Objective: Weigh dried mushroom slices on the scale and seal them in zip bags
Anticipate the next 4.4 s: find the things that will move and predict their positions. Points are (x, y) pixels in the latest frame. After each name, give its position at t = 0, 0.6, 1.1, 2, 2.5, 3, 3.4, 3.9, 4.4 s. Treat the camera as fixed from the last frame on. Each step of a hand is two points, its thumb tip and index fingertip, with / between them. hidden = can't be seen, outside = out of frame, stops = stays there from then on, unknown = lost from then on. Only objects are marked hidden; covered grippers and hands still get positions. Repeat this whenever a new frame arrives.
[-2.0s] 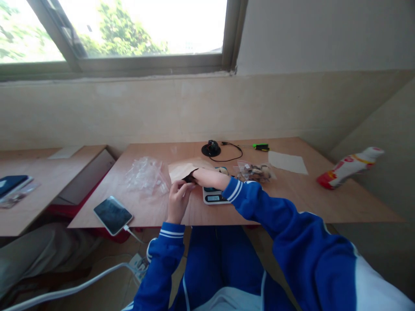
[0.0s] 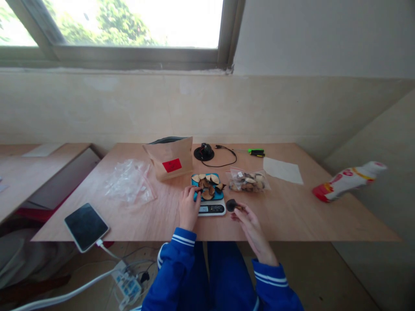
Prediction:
dark round mushroom slice: (231, 206) (231, 202) (202, 170) (195, 178) stops
pale mushroom slice: (196, 178) (196, 176) (168, 191) (171, 213) (169, 215) (175, 217) (177, 217) (193, 193) (198, 196)
left hand: (199, 193)/(201, 190) (194, 179)/(194, 178) (170, 197)/(166, 194) (172, 222)/(168, 217) (171, 223)/(166, 218) (176, 226)/(171, 220) (177, 227)/(173, 220) (192, 197)/(188, 197) (197, 194)/(194, 196)
right hand: (235, 210)/(235, 205) (235, 207)/(234, 203) (206, 173)/(204, 169) (197, 179)/(196, 176) (237, 192)/(233, 191) (253, 225)/(250, 226) (246, 227)/(242, 228) (250, 229)/(244, 229) (250, 229)/(245, 229)

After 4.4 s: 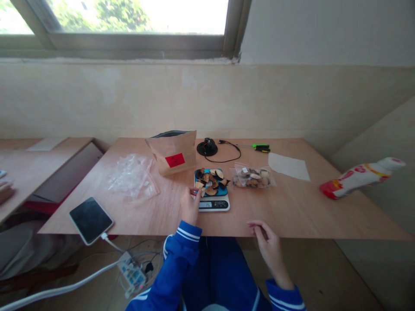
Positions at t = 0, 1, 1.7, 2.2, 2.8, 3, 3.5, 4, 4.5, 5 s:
clear zip bag: hidden (149, 184) (148, 196) stops
brown mushroom slice: hidden hidden hidden (208, 178) (263, 192) (262, 192) (261, 192) (171, 118) hidden hidden
left hand: (200, 190)/(198, 191) (141, 185)/(137, 179) (151, 201)/(150, 195) (155, 213)/(158, 209) (156, 213)/(160, 210) (155, 213)/(160, 210) (152, 215)/(156, 211) (148, 216)/(151, 213) (141, 211)/(143, 207) (155, 189)/(151, 191)
right hand: (254, 225)/(248, 225) (255, 225)/(249, 225) (213, 187)/(209, 184) (207, 177)/(207, 178) (267, 200)/(267, 198) (266, 199)/(266, 197) (264, 199)/(265, 197) (177, 117)/(176, 118) (189, 131)/(181, 129) (229, 234)/(219, 231)

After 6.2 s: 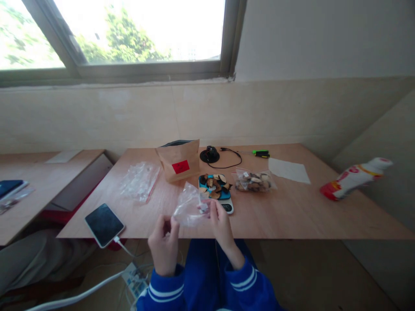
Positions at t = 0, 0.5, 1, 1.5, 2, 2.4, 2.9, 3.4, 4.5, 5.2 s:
clear zip bag: (191, 207) (173, 194) (188, 188) (199, 188) (196, 186) (187, 186) (184, 190) (186, 192) (199, 180) (191, 176)
pile of dried mushroom slices: (215, 186) (215, 186) (212, 184) (216, 177) (203, 174) (186, 185) (182, 189) (184, 191) (199, 177) (192, 171)
left hand: (177, 218)/(177, 228) (168, 197)/(170, 205) (182, 186)/(185, 189) (192, 183)/(193, 190) (189, 180)/(192, 189) (176, 184)/(181, 193) (171, 188)/(175, 197) (174, 189)/(178, 199) (190, 173)/(193, 181) (180, 173)/(183, 182)
right hand: (210, 202)/(200, 205) (208, 196)/(212, 176) (214, 187)/(213, 177) (216, 162)/(217, 155) (195, 175)/(199, 165) (210, 176)/(204, 171) (207, 184)/(206, 177) (207, 185)/(208, 181) (210, 159)/(208, 163) (204, 195)/(203, 185)

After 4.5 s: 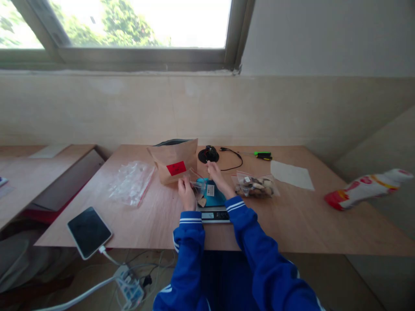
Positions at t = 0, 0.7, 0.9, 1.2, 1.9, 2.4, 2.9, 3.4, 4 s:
clear zip bag: (196, 187) (187, 185) (186, 187) (188, 192) (185, 198) (182, 207) (201, 209) (219, 228) (226, 234)
pile of dried mushroom slices: (196, 187) (187, 185) (185, 188) (187, 193) (184, 199) (181, 208) (200, 206) (218, 232) (225, 237)
pale mushroom slice: (202, 202) (200, 198) (200, 198) (207, 191) hidden hidden hidden hidden hidden
dark-rimmed mushroom slice: hidden (197, 230) (197, 230) (197, 230) (197, 230) (222, 188) hidden hidden hidden
left hand: (186, 178)/(189, 187) (174, 181)/(178, 190) (172, 184)/(175, 192) (173, 188)/(177, 196) (168, 195)/(171, 204) (165, 205)/(170, 215) (184, 210)/(189, 217) (186, 217)/(184, 208) (206, 225)/(207, 218)
right hand: (208, 164)/(206, 167) (201, 203)/(200, 192) (200, 205)/(196, 199) (213, 189)/(207, 187) (199, 236)/(198, 227) (223, 195)/(220, 190) (203, 227)/(218, 196) (240, 227)/(224, 217) (251, 233)/(228, 221)

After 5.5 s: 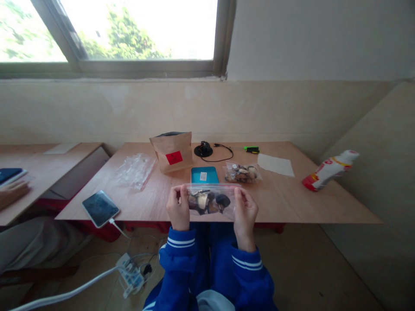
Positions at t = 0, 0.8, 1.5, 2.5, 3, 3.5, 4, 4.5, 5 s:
clear zip bag: (209, 200) (206, 196) (205, 194) (201, 190) (203, 194) (203, 197) (200, 197) (199, 194) (206, 197)
pile of dried mushroom slices: (209, 203) (206, 198) (205, 196) (201, 192) (203, 196) (203, 199) (200, 199) (199, 196) (206, 199)
left hand: (185, 187)/(186, 191) (184, 180)/(187, 185) (201, 186)/(201, 185) (197, 182)/(197, 183) (198, 187)/(199, 188) (198, 189)/(200, 192) (191, 188)/(192, 190) (179, 186)/(180, 191) (186, 186)/(186, 190)
right hand: (237, 189)/(231, 189) (224, 185)/(221, 185) (207, 185)/(204, 180) (205, 177)/(201, 182) (201, 177)/(199, 182) (199, 178)/(199, 186) (204, 183)/(202, 190) (213, 189)/(214, 187) (225, 188)/(222, 190)

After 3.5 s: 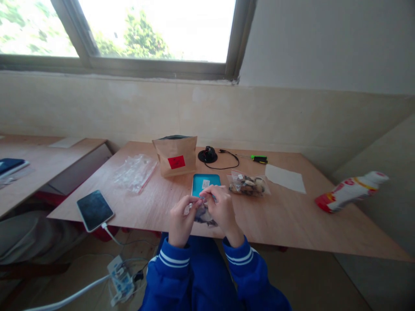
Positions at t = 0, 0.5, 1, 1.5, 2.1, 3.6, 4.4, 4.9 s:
clear zip bag: (204, 212) (201, 211) (200, 208) (207, 212) (211, 216) (212, 224) (208, 221) (203, 224)
pile of dried mushroom slices: (204, 214) (201, 213) (200, 210) (207, 214) (211, 217) (212, 226) (208, 225) (203, 228)
left hand: (200, 202)/(201, 205) (192, 200)/(193, 201) (178, 196)/(179, 201) (187, 198)/(187, 201) (187, 201)/(187, 206) (191, 211)/(194, 211) (182, 205)/(186, 208) (176, 206)/(180, 209)
right hand: (202, 190)/(201, 198) (207, 195)/(204, 203) (217, 204)/(218, 201) (231, 204)/(226, 206) (232, 206)/(228, 208) (226, 221)/(218, 228) (213, 223)/(215, 202) (221, 217)/(214, 220)

